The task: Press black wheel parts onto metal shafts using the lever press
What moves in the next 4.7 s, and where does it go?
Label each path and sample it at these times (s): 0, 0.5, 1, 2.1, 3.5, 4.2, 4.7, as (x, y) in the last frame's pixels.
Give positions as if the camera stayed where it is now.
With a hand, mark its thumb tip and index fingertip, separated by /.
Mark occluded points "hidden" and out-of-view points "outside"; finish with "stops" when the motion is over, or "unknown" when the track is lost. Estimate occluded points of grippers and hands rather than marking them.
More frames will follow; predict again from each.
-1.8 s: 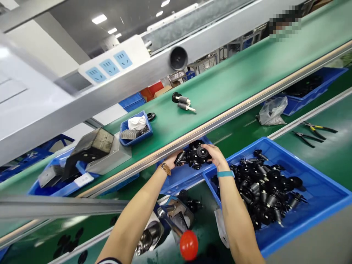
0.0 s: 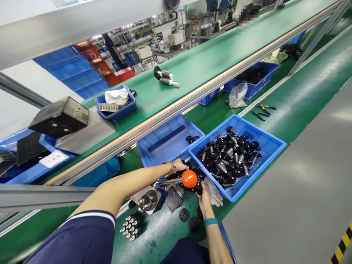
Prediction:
steel press lever with red knob: (177, 181) (177, 181) (177, 181) (177, 181) (195, 185) (191, 187) (186, 186)
large bunch of black wheel-and-shaft parts: (193, 182) (192, 181) (189, 182) (193, 196) stops
black wheel with metal shaft: hidden hidden (161, 138) (166, 220) (168, 198) (166, 198) hidden
right hand: (203, 181)/(200, 182) (182, 177)/(185, 167) (183, 173)/(184, 169) (161, 218)/(166, 212) (211, 188)/(209, 184) (209, 188)/(207, 187) (196, 178)/(208, 189)

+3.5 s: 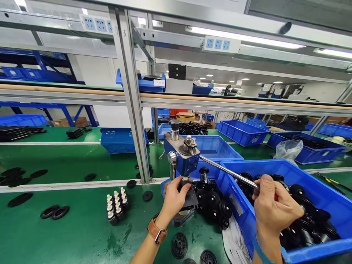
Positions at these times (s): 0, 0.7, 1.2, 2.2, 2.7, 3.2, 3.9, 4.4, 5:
steel press lever with red knob: (234, 175) (231, 170) (236, 150) (232, 156) (239, 157) (234, 131) (234, 131) (234, 131) (231, 171)
handful of black wheel-and-shaft parts: hidden hidden hidden (211, 176) (228, 189) (150, 231) (140, 221) (148, 224) (148, 224)
right hand: (264, 176)/(255, 183) (265, 170)/(253, 180) (260, 131)/(271, 154) (265, 143)/(277, 166) (264, 145)/(267, 166) unknown

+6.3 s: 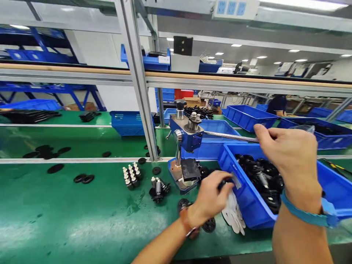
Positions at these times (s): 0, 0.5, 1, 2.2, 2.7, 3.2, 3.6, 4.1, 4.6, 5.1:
steel press lever with red knob: (239, 138) (246, 138) (250, 107) (235, 110) (231, 148) (230, 150) (230, 152) (221, 133) (239, 140) (244, 137)
black wheel with metal shaft: hidden (155, 184) (153, 189) (187, 161) (189, 159) (188, 160) (188, 160) (226, 176) hidden hidden
left hand: (230, 182)/(233, 175) (158, 181)/(158, 179) (156, 186)/(157, 183) (192, 160)/(194, 156) (193, 158)/(193, 156) (192, 158)/(191, 158) (192, 158)/(192, 157) (230, 174)/(232, 168) (199, 182)/(202, 179) (157, 179)/(152, 183)
right hand: (258, 126)/(262, 143) (262, 129)/(266, 134) (161, 192)/(157, 181) (288, 54)/(269, 58) (245, 143)/(247, 157) (244, 143)/(249, 160) (249, 144)/(250, 164) (248, 120)/(254, 134) (246, 131)/(253, 140) (260, 124)/(261, 130)

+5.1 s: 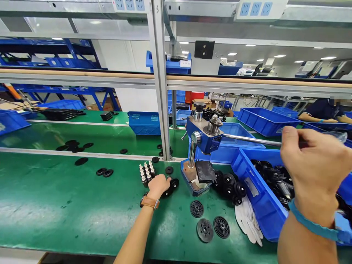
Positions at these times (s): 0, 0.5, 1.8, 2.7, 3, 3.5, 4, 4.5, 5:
steel press lever with red knob: (264, 142) (271, 109) (271, 109) (258, 132) (251, 152) (249, 155) (246, 136) (265, 147) (255, 150)
black wheel with metal shaft: (172, 184) (169, 193) (162, 191) (204, 162) (204, 161) (203, 162) (241, 176) hidden hidden
black wheel with metal shaft: hidden hidden (169, 194) (159, 191) (159, 191) (159, 191) (159, 191) (159, 191) (171, 183)
left hand: (170, 179)/(165, 182) (172, 190)/(169, 193) (164, 190)/(162, 185) (206, 162)/(207, 156) (205, 162)/(205, 156) (206, 162)/(204, 157) (247, 178)/(248, 171) (194, 179)/(197, 175) (173, 182)/(172, 178)
right hand: (288, 130)/(287, 136) (175, 185)/(171, 182) (175, 182)/(171, 181) (292, 109)/(284, 127) (278, 151)/(282, 173) (283, 153)/(288, 180) (289, 122)/(287, 145) (285, 140)/(292, 149) (278, 145)/(283, 164)

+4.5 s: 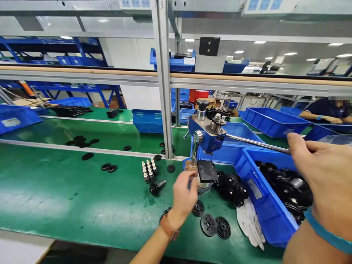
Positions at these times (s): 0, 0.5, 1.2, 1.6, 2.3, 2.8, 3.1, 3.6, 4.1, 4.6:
steel press lever with red knob: (269, 147) (259, 150) (255, 153) (255, 155) (248, 150) (248, 142) (245, 142) (242, 144) (254, 127) (259, 109)
black wheel with metal shaft: (157, 188) (172, 180) (206, 159) (207, 159) (206, 159) (296, 190) hidden hidden hidden hidden
black wheel with metal shaft: hidden hidden hidden hidden hidden hidden hidden (237, 201) (235, 208) (296, 179)
left hand: (195, 177)/(198, 173) (174, 179)/(174, 175) (206, 161)/(207, 156) (207, 161)/(207, 157) (207, 161)/(205, 155) (297, 189)/(303, 188) (239, 177)/(240, 175) (240, 222)/(249, 213) (234, 210)/(235, 202) (301, 192)/(294, 172)
right hand: (291, 140)/(298, 149) (283, 145)/(288, 165) (281, 150)/(291, 177) (283, 151)/(290, 177) (283, 146)/(283, 170) (283, 135)/(285, 154) (283, 137)/(282, 155) (279, 144)/(277, 161) (319, 125)/(315, 107) (258, 217)/(251, 210)

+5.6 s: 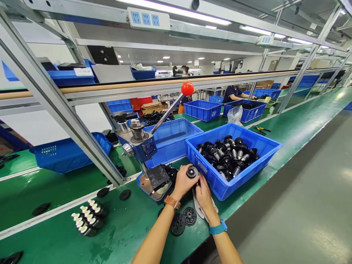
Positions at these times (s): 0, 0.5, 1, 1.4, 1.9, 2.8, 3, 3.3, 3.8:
steel press lever with red knob: (171, 109) (171, 109) (174, 111) (185, 121) (191, 136) (192, 145) (190, 146) (189, 143) (190, 146)
black wheel with metal shaft: (192, 173) (157, 176) (153, 171) stops
left hand: (197, 176)/(194, 165) (166, 175)/(155, 168) (152, 173)/(152, 168) (159, 170)/(150, 171) (158, 167)/(153, 170) (156, 166)/(155, 168) stops
right hand: (198, 184)/(197, 172) (198, 183)/(196, 175) (181, 93)/(187, 74) (189, 101)/(191, 111) (197, 125)/(201, 137) (202, 138)/(204, 151) stops

